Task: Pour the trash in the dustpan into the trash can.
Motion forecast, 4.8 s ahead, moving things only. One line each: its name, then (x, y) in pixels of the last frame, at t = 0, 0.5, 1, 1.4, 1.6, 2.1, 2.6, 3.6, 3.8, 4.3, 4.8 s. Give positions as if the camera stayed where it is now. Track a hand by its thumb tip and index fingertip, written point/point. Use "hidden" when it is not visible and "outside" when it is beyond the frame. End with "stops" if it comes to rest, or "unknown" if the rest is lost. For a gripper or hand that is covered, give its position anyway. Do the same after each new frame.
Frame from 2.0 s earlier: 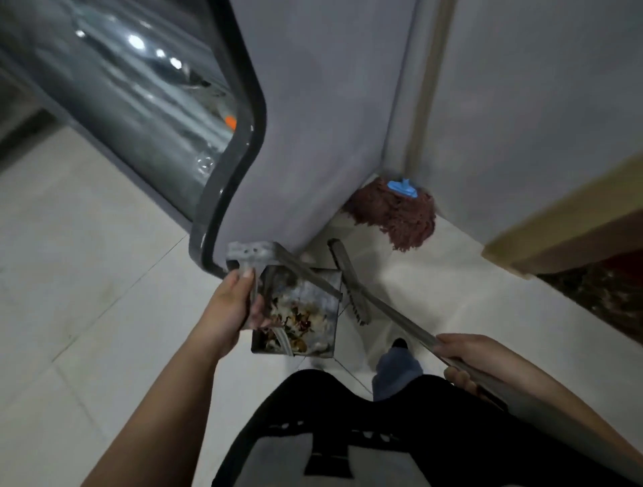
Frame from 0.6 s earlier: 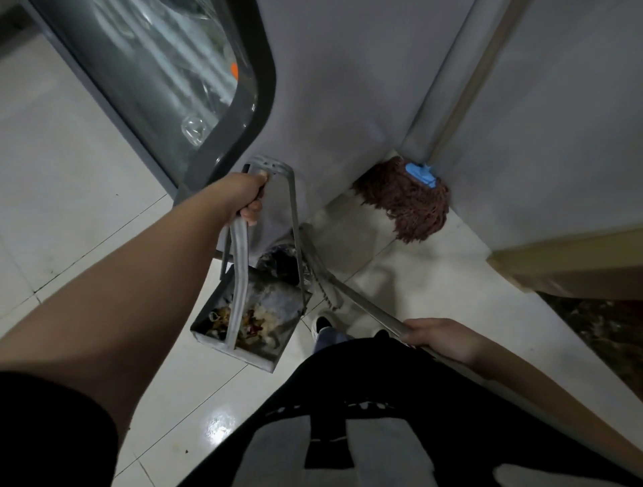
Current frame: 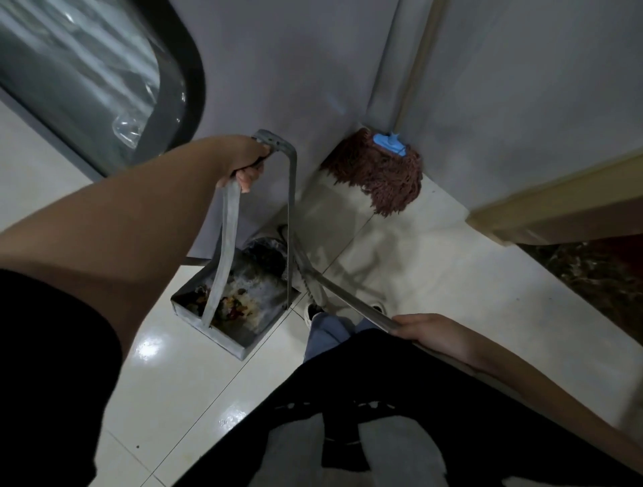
long-handled metal dustpan: (239, 301) (246, 294) (260, 289) (258, 290) (260, 288) (269, 286) (273, 281) (274, 281) (274, 281) (273, 278) (267, 288)
grey broom with yellow tip: (367, 311) (375, 308) (381, 305) (379, 311) (376, 309) (379, 310) (386, 308) (382, 319) (386, 320) (382, 310) (383, 308)
left hand: (270, 146)/(264, 161) (299, 150)/(291, 160) (295, 173)/(285, 186) (281, 175)/(279, 174) (279, 156)/(266, 172) (274, 165)/(283, 193) (290, 187)/(286, 205) (313, 174)/(302, 209) (322, 167)/(311, 203) (304, 158)/(297, 196) (310, 168)/(298, 204)
right hand: (387, 332)/(381, 334) (397, 333)/(386, 333) (404, 334)/(394, 333) (395, 334)/(387, 335) (395, 334)/(388, 334) (395, 331)/(385, 327) (394, 322)/(387, 317) (393, 333)/(381, 325) (397, 332)/(383, 325) (395, 323)/(383, 317) (394, 320)/(382, 316)

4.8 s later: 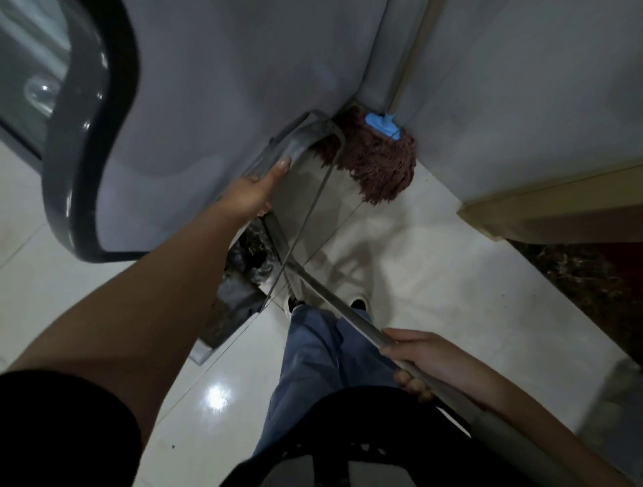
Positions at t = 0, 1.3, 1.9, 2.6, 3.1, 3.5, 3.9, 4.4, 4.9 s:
long-handled metal dustpan: (233, 299) (365, 421) (327, 421) (311, 443) (317, 446) (321, 441) (324, 446) (343, 467) outside
grey broom with yellow tip: (367, 331) (462, 291) (382, 313) (388, 369) (411, 409) (391, 371) (414, 405) (434, 359) (504, 363)
left hand: (287, 157)/(273, 199) (290, 446)/(328, 453) (310, 436)/(328, 456) (309, 446)/(323, 466) (317, 452)/(330, 470) (325, 455)/(342, 468) (326, 453)/(343, 469) (326, 479)/outside outside
right hand: (378, 346)/(365, 342) (484, 295)/(487, 299) (387, 318)/(388, 326) (418, 387)/(400, 365) (439, 411)/(429, 416) (415, 383)/(393, 365) (441, 405)/(420, 403) (465, 371)/(441, 350) (536, 365)/(538, 374)

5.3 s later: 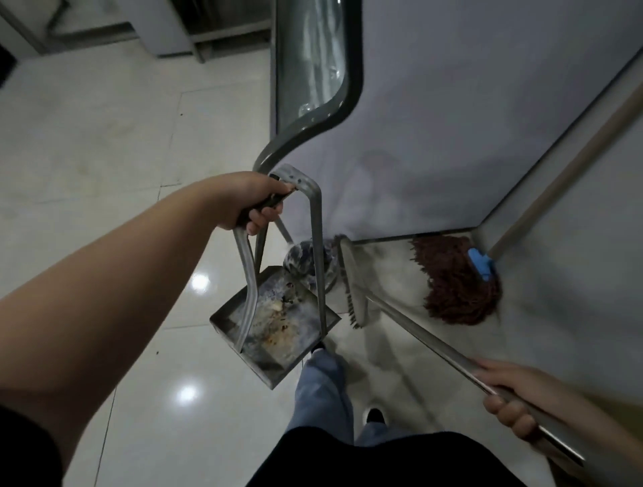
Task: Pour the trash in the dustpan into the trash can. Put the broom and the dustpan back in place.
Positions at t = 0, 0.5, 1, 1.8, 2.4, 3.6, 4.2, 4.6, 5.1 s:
long-handled metal dustpan: (276, 319) (274, 288) (261, 275) (291, 267) (327, 329) (373, 312) (367, 291) (368, 286) (371, 285)
grey broom with yellow tip: (442, 349) (397, 230) (405, 233) (454, 263) (508, 355) (461, 304) (447, 272) (436, 212) (403, 182)
left hand: (292, 187)/(278, 206) (371, 171)/(364, 169) (381, 181)/(377, 178) (372, 160)/(360, 168) (337, 280)/(315, 316) (366, 272)/(369, 272) (377, 245)/(380, 243) (374, 240)/(372, 237) (407, 163)/(402, 152)
right hand: (470, 376)/(460, 365) (411, 316)/(400, 309) (406, 321)/(396, 322) (460, 334)/(454, 324) (511, 368)/(518, 370) (467, 351)/(462, 355) (448, 312)/(450, 317) (458, 193)/(444, 194) (398, 179)/(399, 191)

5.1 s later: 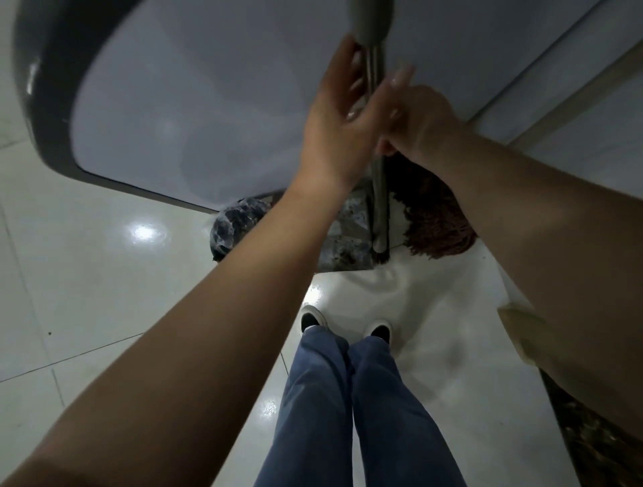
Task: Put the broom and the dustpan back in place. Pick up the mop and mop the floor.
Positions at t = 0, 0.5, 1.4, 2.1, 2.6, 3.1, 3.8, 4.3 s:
grey broom with yellow tip: (376, 120) (395, 126) (369, 148) outside stops
maroon string mop with blue grip: (437, 216) (437, 216) (437, 216) (437, 216) (437, 216) (437, 216) outside hidden
left hand: (386, 77)/(364, 42) (383, 20)/outside (396, 141)/(380, 127) (503, 181)/(484, 213) unknown
right hand: (360, 106)/(367, 133) (377, 124)/(380, 99) (356, 191)/(378, 157) (569, 188)/(550, 200) unknown

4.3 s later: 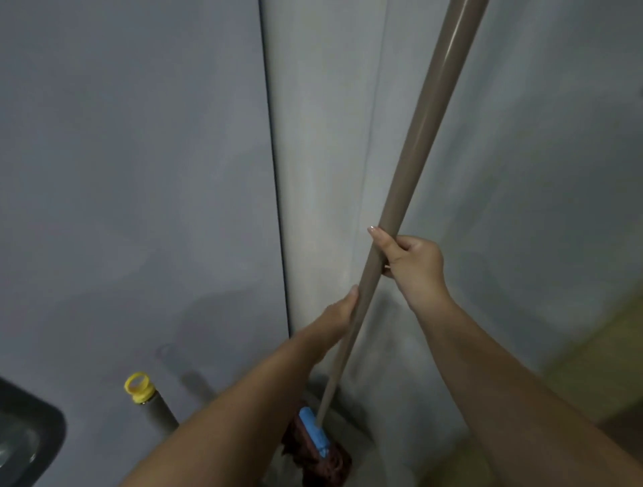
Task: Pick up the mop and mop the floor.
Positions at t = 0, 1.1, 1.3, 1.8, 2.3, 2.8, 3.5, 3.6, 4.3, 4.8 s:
maroon string mop with blue grip: (380, 246) (402, 421) outside hidden hidden hidden hidden hidden hidden hidden
left hand: (350, 280)/(357, 288) outside unknown

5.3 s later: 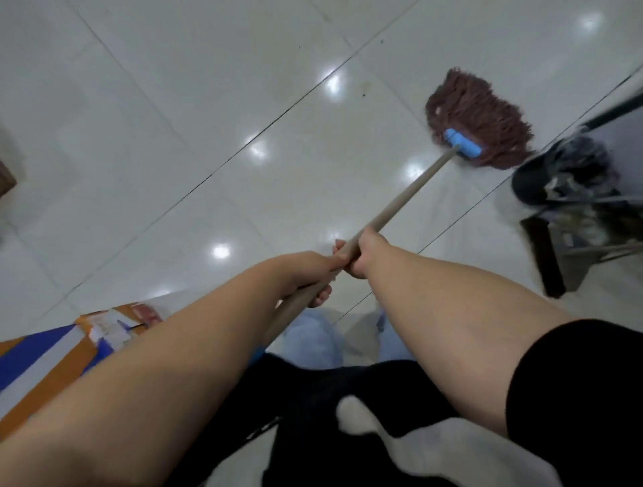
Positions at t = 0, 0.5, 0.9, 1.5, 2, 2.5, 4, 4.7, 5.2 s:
maroon string mop with blue grip: (372, 231) (295, 241) (390, 163) outside outside outside outside outside outside
left hand: (351, 251)/(336, 282) (255, 282)/(249, 313) (379, 168)/(368, 201) outside outside outside outside outside outside
right hand: (363, 227)/(346, 242) (318, 229)/(293, 242) (416, 140)/(392, 150) outside outside outside outside outside outside

